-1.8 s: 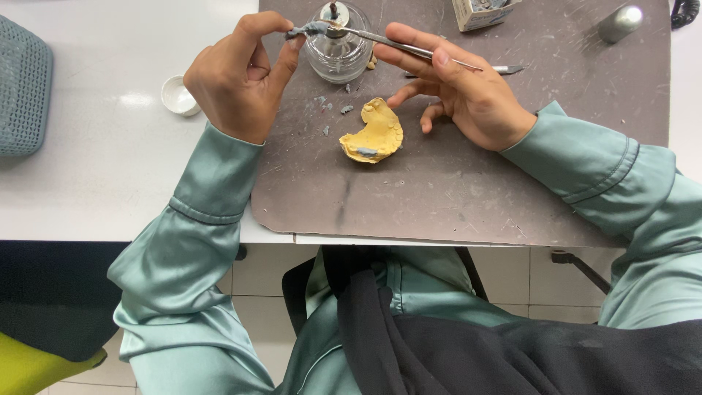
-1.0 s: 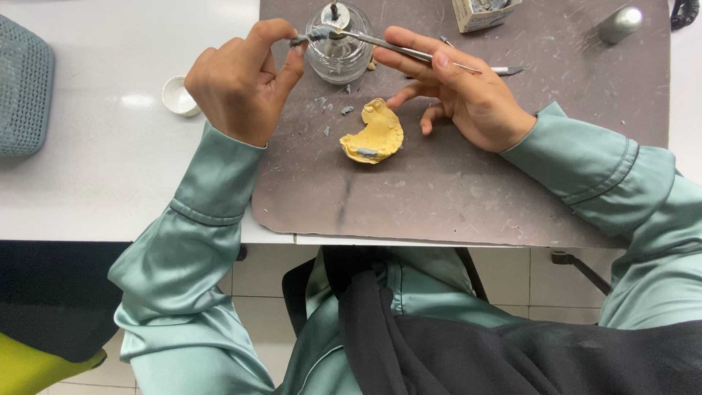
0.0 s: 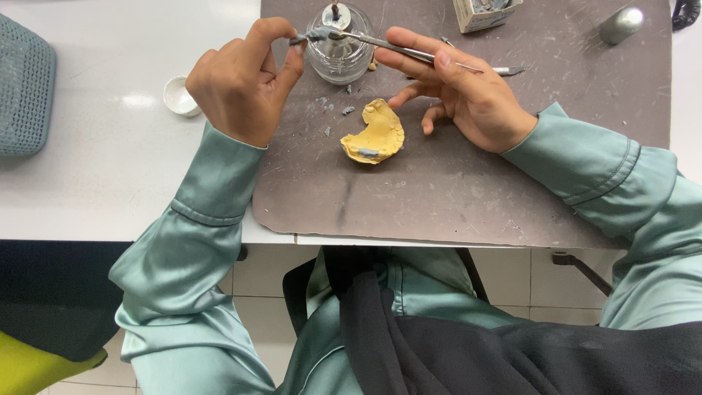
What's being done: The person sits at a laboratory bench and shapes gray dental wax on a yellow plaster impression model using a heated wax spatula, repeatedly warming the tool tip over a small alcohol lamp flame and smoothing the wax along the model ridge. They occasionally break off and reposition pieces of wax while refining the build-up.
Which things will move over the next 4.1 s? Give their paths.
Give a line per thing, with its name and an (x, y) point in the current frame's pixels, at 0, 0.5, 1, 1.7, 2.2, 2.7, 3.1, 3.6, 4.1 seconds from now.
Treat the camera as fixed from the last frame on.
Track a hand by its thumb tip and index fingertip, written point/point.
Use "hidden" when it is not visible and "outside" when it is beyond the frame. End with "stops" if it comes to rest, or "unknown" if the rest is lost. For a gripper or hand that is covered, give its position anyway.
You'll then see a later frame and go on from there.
metal wax spatula: (405, 50) (410, 46) (435, 122) (440, 113) (451, 114) (469, 117) (473, 121) (473, 125) (474, 127)
gray dental wax lump: (311, 36) (319, 69) (334, 94) (352, 124) stops
yellow plaster dental model: (376, 134) (376, 134) (376, 134) (402, 159) (407, 156) (400, 145) stops
left hand: (297, 48)/(286, 41) (303, 75)/(289, 63) (363, 180)/(362, 145) (377, 186)/(396, 162) (386, 182)/(402, 158) (388, 166)/(396, 140) stops
right hand: (441, 59)/(396, 36) (445, 58)/(410, 36) (438, 126)/(438, 117) (444, 115)/(438, 112) (449, 118)/(448, 111) (454, 121)/(469, 109) (455, 125)/(469, 113) (453, 131)/(468, 118) (455, 132)/(467, 120)

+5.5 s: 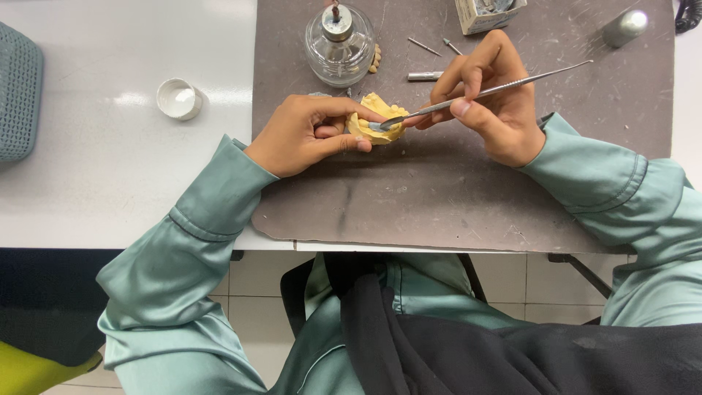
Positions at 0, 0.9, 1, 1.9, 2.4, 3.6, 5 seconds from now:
metal wax spatula: (485, 93) (490, 92) (491, 87) (459, 95) (439, 114) (436, 114) (440, 138)
gray dental wax lump: (319, 94) (319, 94) (319, 94) (319, 94) (371, 154) (369, 121) (390, 140)
yellow plaster dental model: (378, 120) (380, 121) (378, 121) (421, 186) stops
left hand: (367, 147)/(382, 118) (366, 148)/(382, 118) (367, 149)/(382, 120) (370, 147)/(365, 133) (372, 157)/(360, 143) (364, 123)/(356, 114) (384, 143)/(382, 142)
right hand: (458, 101)/(472, 85) (461, 98)/(479, 86) (464, 93)/(482, 81) (478, 89)/(470, 92) (473, 117)/(454, 111) (466, 121)/(444, 112) (466, 145)/(449, 139)

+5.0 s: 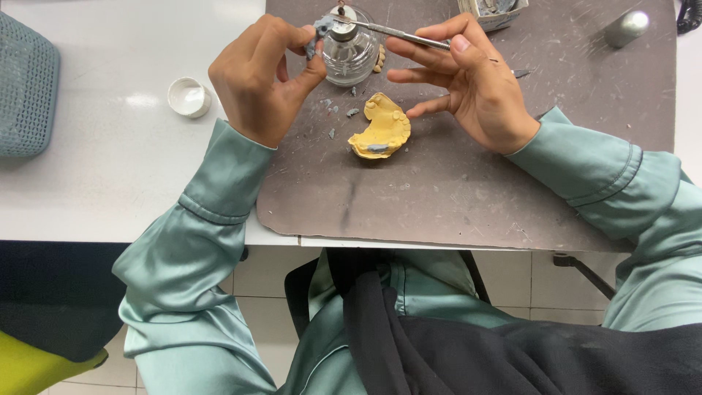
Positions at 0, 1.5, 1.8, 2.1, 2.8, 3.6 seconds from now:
metal wax spatula: (415, 38) (419, 66) (420, 70) (420, 74) (422, 89) (445, 107)
gray dental wax lump: (318, 34) (339, 64) (335, 60) (337, 63) (346, 76) (361, 135)
yellow plaster dental model: (383, 129) (383, 129) (383, 129) (383, 129) (383, 129) (401, 160)
left hand: (318, 53)/(307, 44) (337, 74)/(325, 65) (333, 73)/(319, 64) (336, 68)/(323, 61) (347, 77)/(338, 70) (381, 200)/(399, 160)
right hand: (461, 46)/(431, 43) (461, 77)/(436, 70) (456, 77)/(431, 71) (455, 81)/(430, 76) (455, 96)/(433, 89) (473, 98)/(452, 102)

